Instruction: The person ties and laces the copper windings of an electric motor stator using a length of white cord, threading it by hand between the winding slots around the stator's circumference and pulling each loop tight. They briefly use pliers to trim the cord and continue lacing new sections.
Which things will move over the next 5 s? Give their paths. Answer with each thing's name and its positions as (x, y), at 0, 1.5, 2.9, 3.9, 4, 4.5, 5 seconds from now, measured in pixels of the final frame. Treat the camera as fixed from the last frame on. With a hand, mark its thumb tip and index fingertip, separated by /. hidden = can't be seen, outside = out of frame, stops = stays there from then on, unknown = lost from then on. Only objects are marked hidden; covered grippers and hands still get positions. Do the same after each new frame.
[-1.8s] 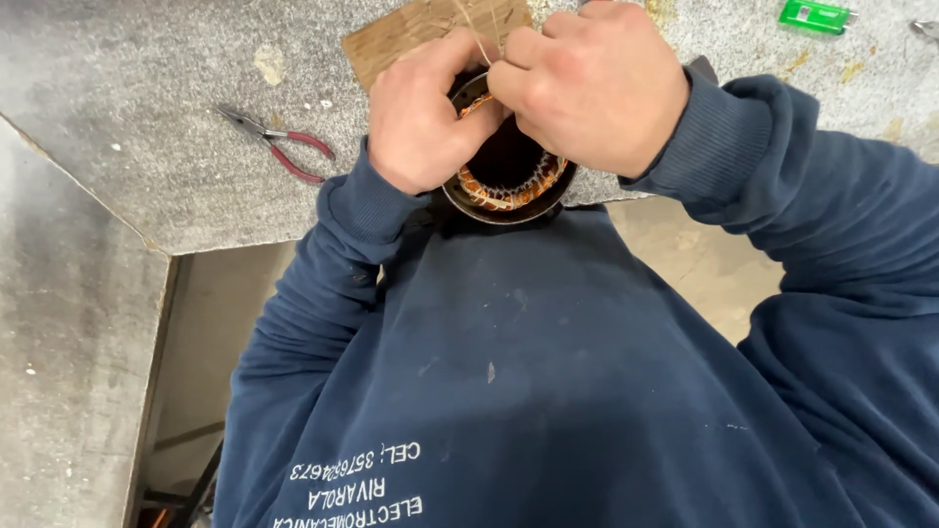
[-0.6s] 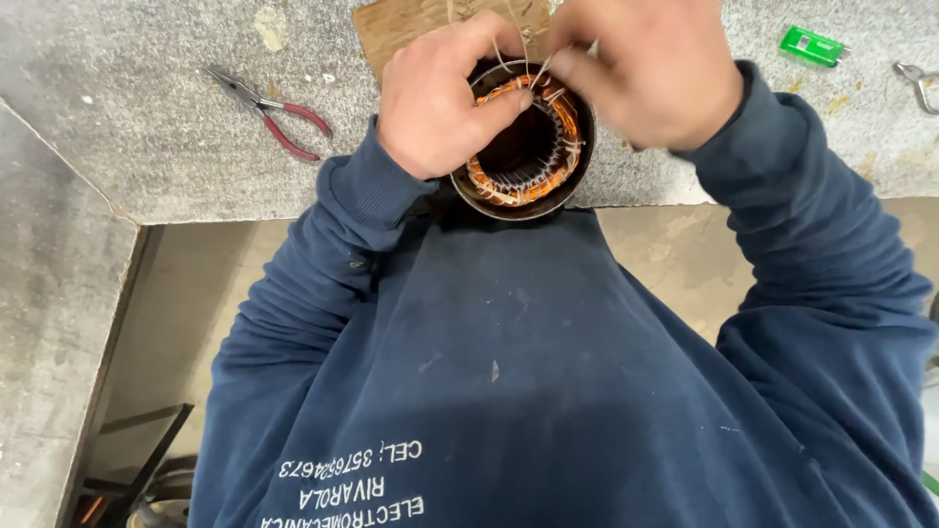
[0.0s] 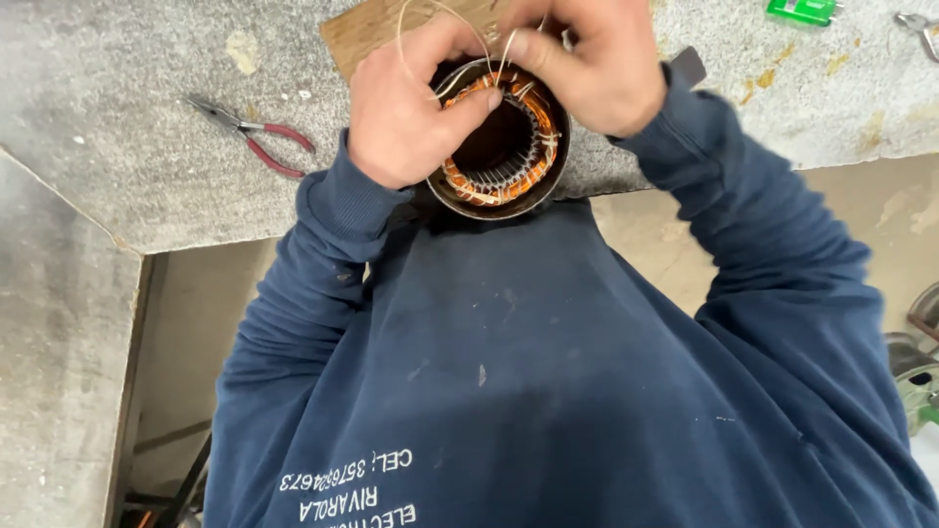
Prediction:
electric motor stator with copper windings: (496, 139) (505, 143) (506, 142) (515, 135) (514, 134) (527, 126) (549, 123)
white lacing cord: (489, 51) (521, 107) (545, 144) (581, 171) (582, 174) (605, 159) (583, 159)
left hand: (494, 95)/(476, 51) (499, 102)/(485, 57) (503, 96)/(492, 56) (532, 188)/(535, 149) (527, 184)/(530, 141) (546, 197)/(535, 194) (559, 242)/(512, 231)
right hand: (498, 61)/(504, 52) (550, 117)/(557, 113) (603, 179)/(585, 199) (591, 245)/(578, 228) (592, 257)/(578, 237) (561, 195)/(553, 188) (544, 193)/(541, 169)

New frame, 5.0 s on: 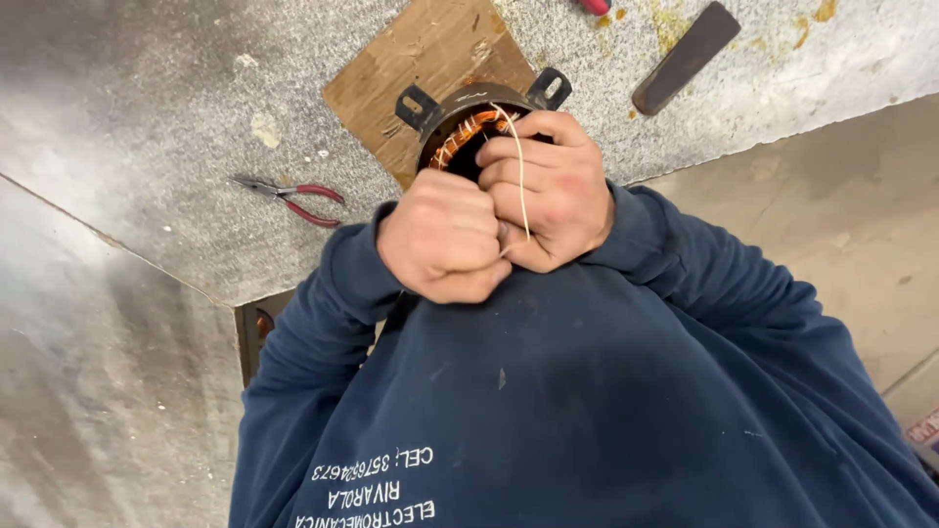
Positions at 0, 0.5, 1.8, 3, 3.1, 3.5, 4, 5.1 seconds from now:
electric motor stator with copper windings: (486, 150) (477, 148) (440, 141) (424, 140) (427, 146) (428, 141) (431, 147) (441, 148)
white lacing cord: (522, 179) (518, 188) (536, 194) (520, 239) (510, 203) (507, 221) (510, 213) (506, 223)
flat dark wedge tool: (685, 59) (685, 59) (577, 106) hidden hidden hidden hidden hidden
left hand: (508, 264)/(460, 259) (525, 287)/(487, 280) (534, 286)/(479, 271) (511, 305)/(460, 284) (510, 304)/(464, 287) (514, 301)/(463, 282) (512, 297)/(458, 280) (505, 306)/(449, 292)
right hand: (490, 218)/(488, 193) (486, 224)/(491, 203) (551, 111)/(535, 68) (446, 186)/(509, 143) (451, 138)/(515, 94) (445, 173)/(505, 173) (449, 149)/(524, 147) (487, 157)/(548, 181)

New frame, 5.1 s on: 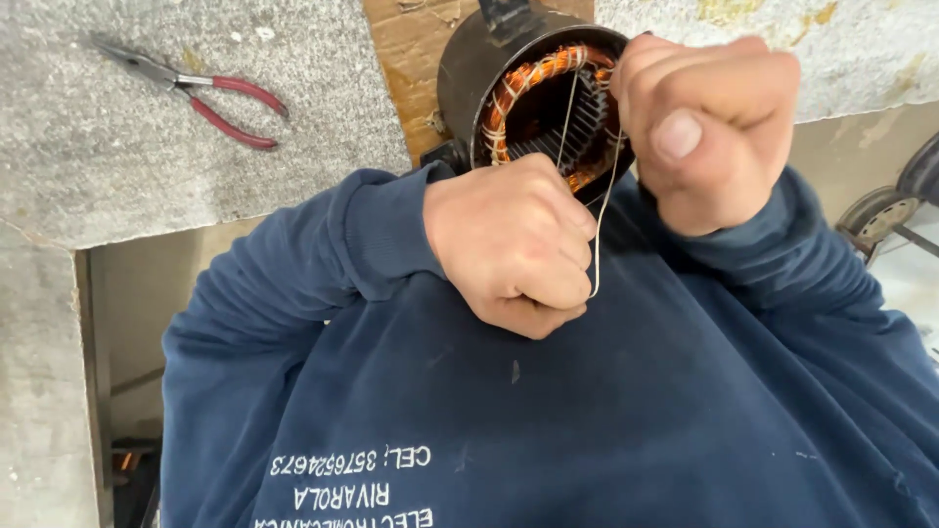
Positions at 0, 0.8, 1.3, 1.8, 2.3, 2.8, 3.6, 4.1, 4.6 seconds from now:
electric motor stator with copper windings: (537, 103) (545, 118) (550, 128) (544, 112) (526, 116) (538, 107) (552, 124) (547, 118) (531, 129)
white lacing cord: (603, 208) (574, 239) (564, 197) (583, 176) (584, 162) (605, 153) (539, 74) (529, 88) outside
left hand: (586, 302)/(520, 280) (566, 318)/(507, 290) (570, 308)/(504, 294) (604, 298)/(546, 291) (621, 307)/(561, 291) (624, 261)/(570, 266) (556, 129)/(474, 134) (570, 175)/(534, 175) (508, 83)/(521, 38)
right hand: (657, 137)/(673, 169) (584, 171)/(643, 171) (634, 25)/(630, 26) (549, 130)/(544, 68) (548, 116)/(532, 72) (527, 116)/(542, 67) (513, 161)/(531, 161) (528, 173)/(546, 178) (616, 29)/(596, 98)

